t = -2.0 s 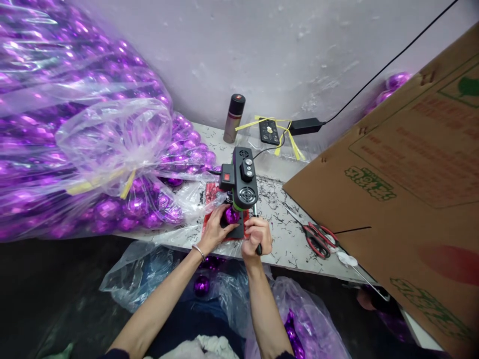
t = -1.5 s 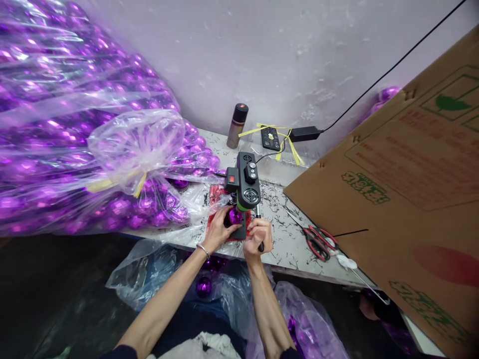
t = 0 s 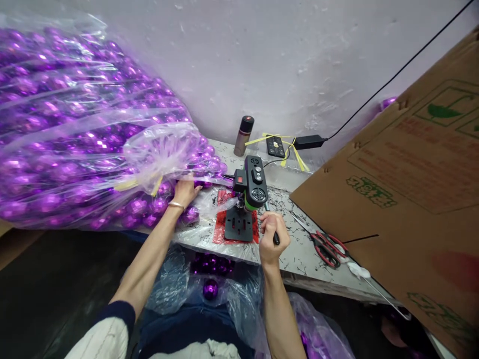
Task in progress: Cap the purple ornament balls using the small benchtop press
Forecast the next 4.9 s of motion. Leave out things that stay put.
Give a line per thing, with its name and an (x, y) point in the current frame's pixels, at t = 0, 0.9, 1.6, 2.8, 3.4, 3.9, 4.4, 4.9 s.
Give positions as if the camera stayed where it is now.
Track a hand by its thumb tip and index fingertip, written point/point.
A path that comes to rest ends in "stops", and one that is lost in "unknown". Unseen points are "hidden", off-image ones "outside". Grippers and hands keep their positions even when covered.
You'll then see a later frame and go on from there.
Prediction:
press lever with black grip: (275, 237) (276, 238) (277, 239) (260, 245) (278, 238) (275, 239) (275, 238) (282, 232)
purple ornament ball: hidden (235, 220) (241, 218) (241, 219) (229, 256) hidden hidden hidden
purple ornament ball: hidden (210, 200) (210, 200) (210, 200) (210, 200) (212, 199) (206, 189) (232, 215)
left hand: (199, 187)/(194, 177) (238, 225)/(235, 211) (245, 223)/(240, 210) (246, 224)/(242, 211) (230, 258)/(227, 235) (201, 206)/(217, 196) (214, 195)/(208, 184) (233, 217)/(229, 207)
right hand: (271, 218)/(260, 231) (270, 220)/(259, 230) (271, 219)/(260, 229) (263, 233)/(253, 237) (274, 216)/(263, 229) (271, 219)/(259, 229) (272, 217)/(260, 229) (275, 211)/(264, 226)

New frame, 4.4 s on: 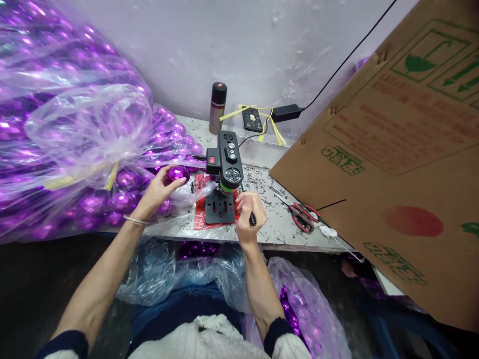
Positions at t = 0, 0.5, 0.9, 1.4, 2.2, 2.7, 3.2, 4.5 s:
purple ornament ball: (177, 176) (210, 200) (218, 200) (221, 201) (221, 201) (220, 203) (199, 240) hidden
purple ornament ball: (168, 178) (168, 178) (168, 178) (168, 178) (168, 178) (168, 178) (163, 177) (218, 201)
left hand: (188, 181)/(180, 169) (212, 201)/(208, 191) (223, 207)/(215, 193) (227, 209)/(219, 194) (227, 209)/(219, 194) (229, 208)/(220, 193) (186, 190)/(182, 182) (222, 209)/(216, 193)
right hand: (248, 197)/(237, 212) (251, 191)/(241, 208) (249, 195)/(239, 208) (247, 203)/(236, 213) (245, 213)/(234, 219) (247, 207)/(237, 217) (248, 200)/(238, 212) (248, 198)/(237, 209)

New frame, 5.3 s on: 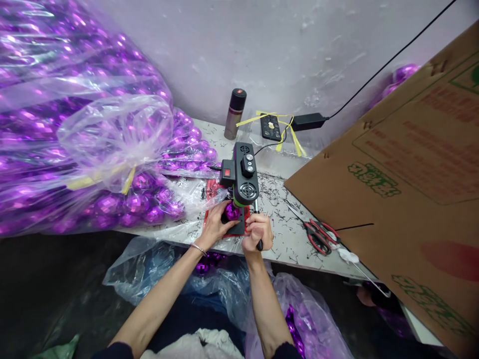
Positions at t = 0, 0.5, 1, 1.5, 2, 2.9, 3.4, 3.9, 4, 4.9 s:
press lever with black grip: (259, 243) (255, 243) (266, 240) (265, 242) (276, 232) (266, 240) (259, 242) (259, 242) (259, 242) (264, 240)
purple ornament ball: (232, 211) (231, 214) (218, 241) hidden hidden hidden hidden hidden hidden hidden
purple ornament ball: hidden hidden hidden hidden (225, 211) (232, 210) (232, 211) (233, 210) (233, 211) (223, 233)
left hand: (237, 220)/(231, 202) (238, 219)/(233, 200) (209, 220)/(210, 205) (218, 172)/(215, 166) (230, 218)/(221, 203) (236, 219)/(230, 202) (236, 219)/(230, 202) (236, 219)/(230, 202) (236, 219)/(230, 202) (216, 224)/(211, 207)
right hand: (257, 228)/(245, 232) (257, 228)/(245, 233) (262, 220)/(250, 231) (262, 220)/(250, 232) (269, 207)/(257, 225) (260, 220)/(248, 229) (257, 226)/(244, 232) (257, 229)/(245, 232) (258, 229)/(245, 232) (262, 219)/(249, 229)

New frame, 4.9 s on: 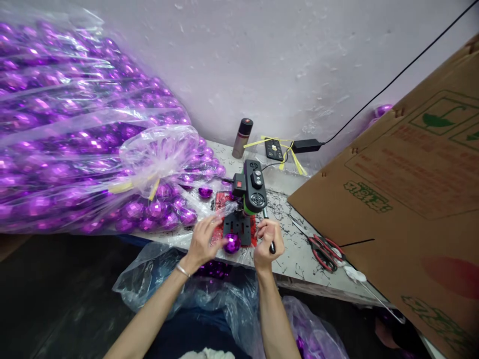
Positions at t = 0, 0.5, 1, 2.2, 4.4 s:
press lever with black grip: (272, 246) (271, 246) (282, 235) (279, 242) (272, 247)
purple ornament ball: (205, 191) (210, 193) (236, 223) (241, 223) hidden
left hand: (225, 233)/(220, 217) (215, 191)/(210, 195) (238, 232)/(233, 214) (243, 233)/(236, 216) (236, 198)/(235, 199)
right hand: (270, 226)/(257, 236) (268, 228)/(256, 238) (276, 214)/(264, 230) (273, 221)/(261, 234) (270, 229)/(257, 239)

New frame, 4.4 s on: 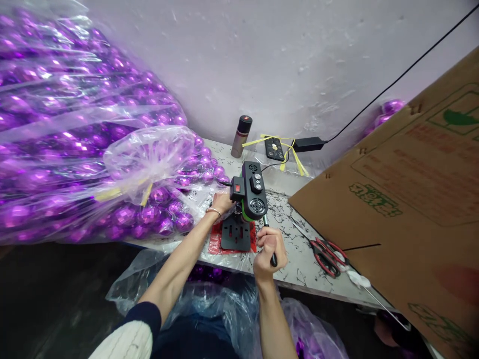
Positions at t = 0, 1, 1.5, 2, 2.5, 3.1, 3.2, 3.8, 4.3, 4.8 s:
press lever with black grip: (273, 258) (283, 249) (281, 252) (274, 259) (267, 261) (278, 257) (281, 252) (271, 258) (274, 257) (283, 250)
purple ornament ball: hidden (238, 228) (241, 229) (240, 226) (239, 226) (239, 229) (238, 233) (206, 299) hidden hidden
purple ornament ball: hidden hidden hidden hidden hidden hidden hidden hidden (192, 202) (231, 225)
left hand: (234, 200)/(234, 201) (240, 235)/(233, 219) (243, 237)/(237, 220) (243, 233)/(237, 218) (242, 234)/(237, 219) (242, 236)/(237, 220) (240, 241)/(235, 223) (193, 186)/(191, 180) (203, 204)/(194, 189) (227, 220)/(224, 213)
right hand: (270, 238)/(257, 249) (277, 225)/(265, 243) (276, 227)/(264, 244) (270, 238)/(257, 248) (266, 245)/(253, 249) (273, 235)/(260, 246) (274, 231)/(261, 245) (267, 239)/(255, 249) (269, 235)/(257, 247) (276, 225)/(265, 243)

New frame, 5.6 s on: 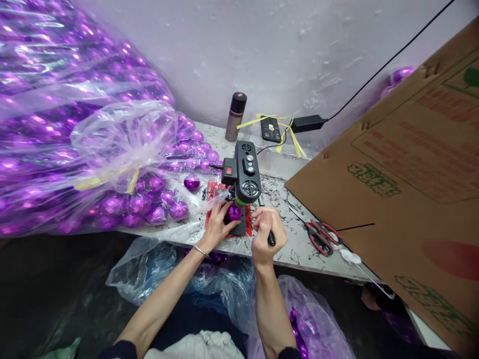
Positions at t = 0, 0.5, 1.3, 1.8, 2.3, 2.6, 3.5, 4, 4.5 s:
press lever with black grip: (270, 237) (259, 243) (259, 242) (274, 230) (265, 238) (265, 238) (269, 237) (267, 237) (260, 242)
purple ornament ball: (234, 212) (232, 210) (231, 213) (226, 222) (189, 296) hidden hidden hidden hidden
purple ornament ball: (192, 182) (192, 182) (192, 182) (192, 182) (192, 183) (198, 182) (232, 212) stops
left hand: (237, 219)/(231, 202) (238, 219)/(231, 202) (238, 218)/(231, 202) (235, 229)/(230, 210) (198, 180)/(196, 175) (199, 188)/(199, 174) (234, 221)/(230, 203) stops
right hand: (263, 215)/(251, 227) (257, 225)/(245, 231) (257, 227)/(246, 232) (268, 210)/(255, 226) (262, 217)/(249, 229) (262, 216)/(250, 229) (263, 213)/(251, 227) (262, 215)/(250, 228) (258, 225)/(245, 232)

